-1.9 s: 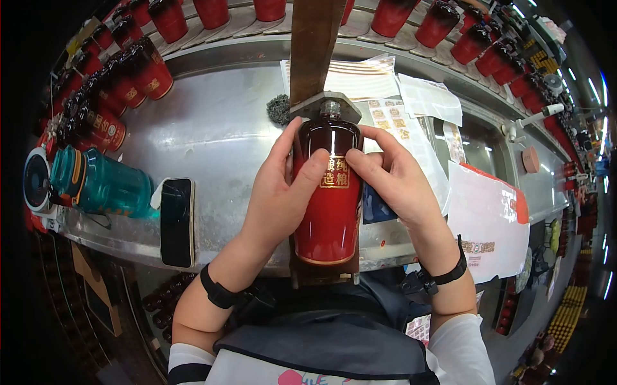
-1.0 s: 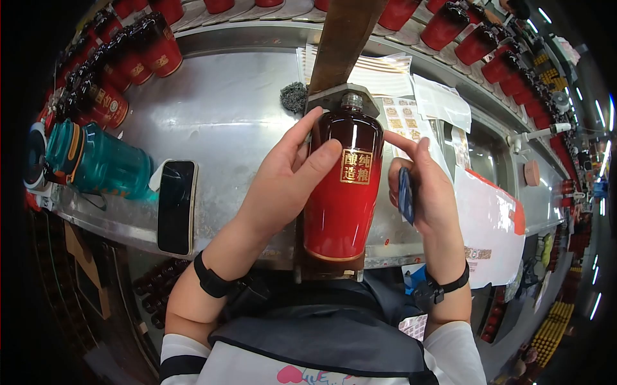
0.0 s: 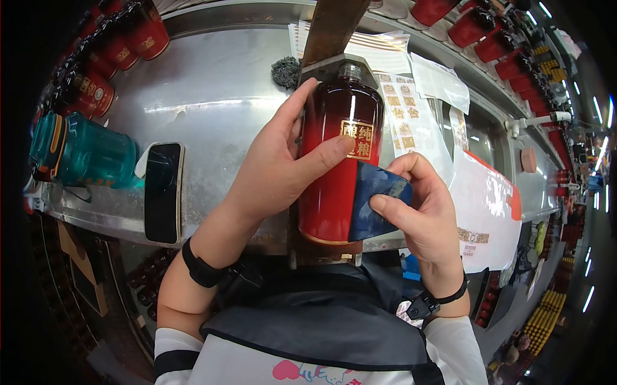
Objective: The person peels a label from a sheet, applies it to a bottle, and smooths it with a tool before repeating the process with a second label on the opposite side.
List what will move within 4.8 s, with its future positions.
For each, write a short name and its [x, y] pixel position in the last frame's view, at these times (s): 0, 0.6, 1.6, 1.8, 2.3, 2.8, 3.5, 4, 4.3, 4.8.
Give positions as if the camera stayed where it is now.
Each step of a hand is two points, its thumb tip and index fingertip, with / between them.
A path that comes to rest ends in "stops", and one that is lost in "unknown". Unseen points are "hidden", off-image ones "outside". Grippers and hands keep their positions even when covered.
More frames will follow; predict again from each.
red and black bottle with gold characters: [339, 159] [340, 161] [343, 158] [339, 156] [338, 156] [334, 189] [159, 318] [188, 274] [187, 271] hidden
blue squeegee card: [378, 200] [389, 196] [424, 115] [350, 196] [409, 105] [368, 201] [493, 96] [475, 129] [524, 85] [489, 16]
left hand: [349, 141]/[317, 87] [341, 126]/[317, 87] [343, 129]/[317, 85] [320, 107]/[314, 85] [331, 56]/[353, 87] [362, 85]/[371, 102] [143, 308]/[136, 298] [189, 273]/[181, 271] [189, 269]/[181, 270] [165, 280]/[162, 280]
right hand: [375, 201]/[388, 175] [390, 179]/[395, 162] [410, 125]/[415, 100] [380, 214]/[364, 190] [387, 115]/[383, 96] [382, 166]/[373, 135] [502, 99]/[496, 72] [483, 132]/[480, 98] [529, 91]/[524, 70] outside/[473, 2]

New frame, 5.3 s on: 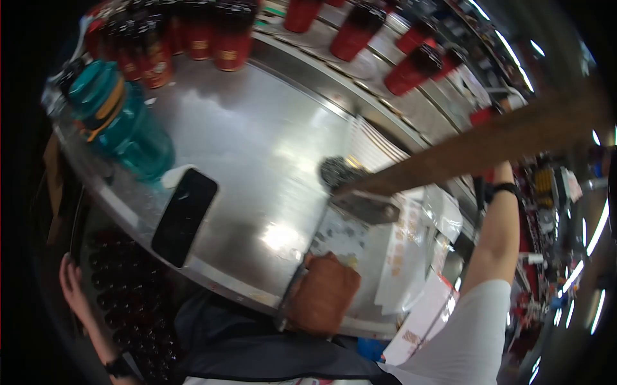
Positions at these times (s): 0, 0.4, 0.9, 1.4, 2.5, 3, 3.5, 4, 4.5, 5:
red and black gradient bottle: [485, 117] [509, 222] [334, 285] [343, 270] [310, 234] [304, 230] [301, 232] [298, 226] [369, 286] [369, 286]
blue squeegee card: [523, 217] [538, 267] [417, 324] [394, 322] [436, 362] [440, 349] [439, 350] [437, 355] [462, 370] [455, 381]
gold label strip with round green emblem: [412, 338] [412, 338] hidden hidden [414, 337] [416, 337] [420, 337] [423, 338] [437, 348] [414, 354]
left hand: [68, 269]/[65, 257] [138, 305]/[114, 220] [360, 310]/[362, 259] [371, 273]/[353, 223] [327, 235]/[328, 206] [320, 230]/[321, 200] [322, 232]/[322, 202] [315, 226]/[316, 196] [409, 322]/[431, 278] [399, 368]/[397, 355]
right hand: [480, 119]/[488, 119] [551, 212]/[553, 206] [411, 286]/[394, 264] [383, 289]/[384, 251] [432, 345]/[439, 339] [434, 334]/[443, 324] [432, 336]/[434, 328] [433, 339]/[434, 337] [450, 352]/[447, 348] [437, 365]/[439, 350]

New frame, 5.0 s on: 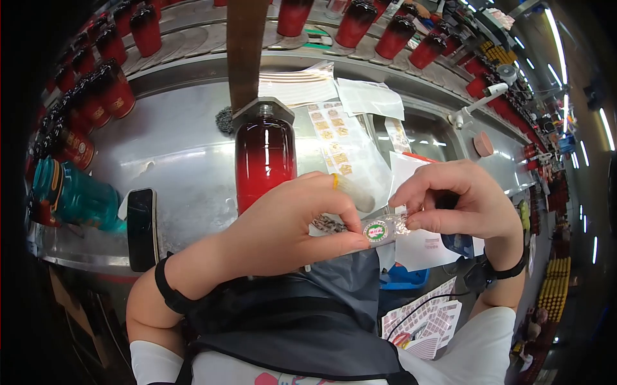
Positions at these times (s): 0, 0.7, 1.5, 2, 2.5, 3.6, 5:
blue squeegee card: [458, 241] [454, 228] [425, 168] [320, 237] [351, 246] [348, 231] [345, 229]
gold label strip with round green emblem: [376, 230] [365, 184] [310, 191] [259, 240] [271, 210] [274, 203] [275, 203]
left hand: [357, 253]/[347, 239] [264, 206]/[246, 129] [323, 200]/[327, 168] [267, 214]/[307, 190] [227, 212]/[232, 202] [228, 206]/[228, 204] [272, 197]/[239, 146]
right hand: [413, 229]/[399, 207] [417, 193]/[417, 179] [366, 152]/[336, 128] [289, 261]/[274, 230] [306, 219]/[306, 216] [304, 202]/[309, 205] [303, 197]/[307, 202]

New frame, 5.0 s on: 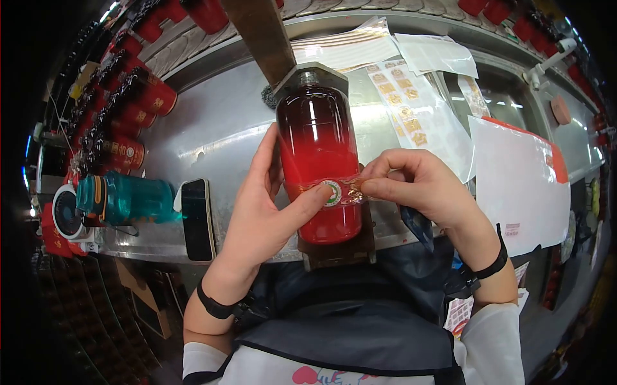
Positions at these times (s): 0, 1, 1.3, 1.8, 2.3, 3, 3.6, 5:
left hand: [324, 187]/[283, 127] [333, 184]/[289, 124] [332, 180]/[290, 124] [325, 182]/[287, 125] [294, 174]/[276, 129] [347, 241]/[278, 127] [322, 189]/[276, 128] [313, 194]/[284, 128]
right hand: [365, 184]/[371, 189] [370, 194]/[381, 198] [373, 194]/[381, 198] [364, 191]/[372, 193] stops

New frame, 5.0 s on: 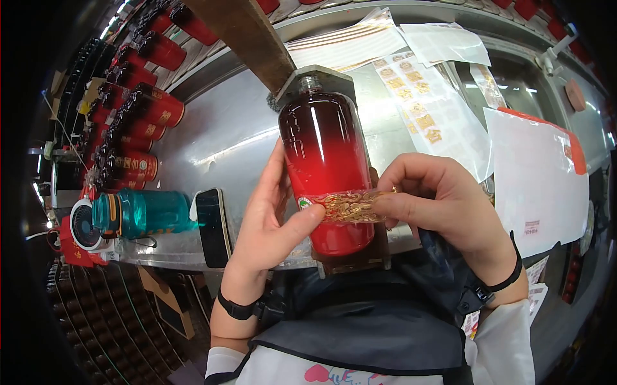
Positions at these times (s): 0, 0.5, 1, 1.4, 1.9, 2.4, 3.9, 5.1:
blue squeegee card: [432, 243] [430, 241] [428, 261] [427, 241] [437, 246] [426, 239] [409, 203] [397, 187]
left hand: [321, 206]/[289, 137] [332, 223]/[294, 135] [331, 217]/[293, 135] [334, 211]/[295, 134] [340, 211]/[297, 134] [340, 209]/[302, 134] [314, 256]/[261, 180] [372, 278]/[350, 203]
right hand: [378, 206]/[378, 204] [379, 196]/[378, 192] [380, 218]/[381, 207] [381, 199]/[385, 192] [387, 200]/[388, 193] [378, 198]/[380, 191] [418, 171]/[400, 173] [408, 171]/[392, 153]

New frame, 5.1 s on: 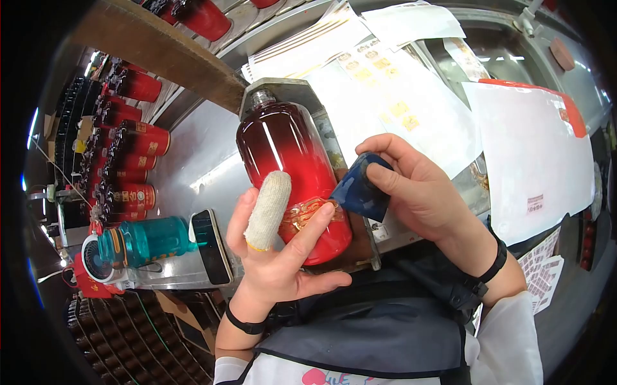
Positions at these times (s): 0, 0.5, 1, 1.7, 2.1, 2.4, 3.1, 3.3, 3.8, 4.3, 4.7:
blue squeegee card: [363, 188] [379, 233] [369, 240] [374, 236] [386, 216] [361, 198] [355, 212] [376, 173] [359, 189] [324, 220] [317, 241]
left hand: [354, 283]/[319, 211] [347, 284]/[317, 221] [321, 285]/[286, 228] [331, 278]/[297, 228] [335, 279]/[300, 219] [341, 262]/[266, 188] [330, 241]/[246, 178] [329, 240]/[243, 178] [331, 245]/[242, 177] [323, 241]/[242, 171] [312, 244]/[258, 175]
right hand: [371, 169]/[355, 151] [357, 175]/[336, 200] [333, 201]/[337, 194] [336, 198]/[345, 191] [367, 155]/[354, 172] [362, 202]/[349, 164] [357, 205]/[355, 183] [367, 179]/[367, 156] [357, 191]/[353, 167] [355, 228]/[325, 211] [344, 261]/[308, 245]

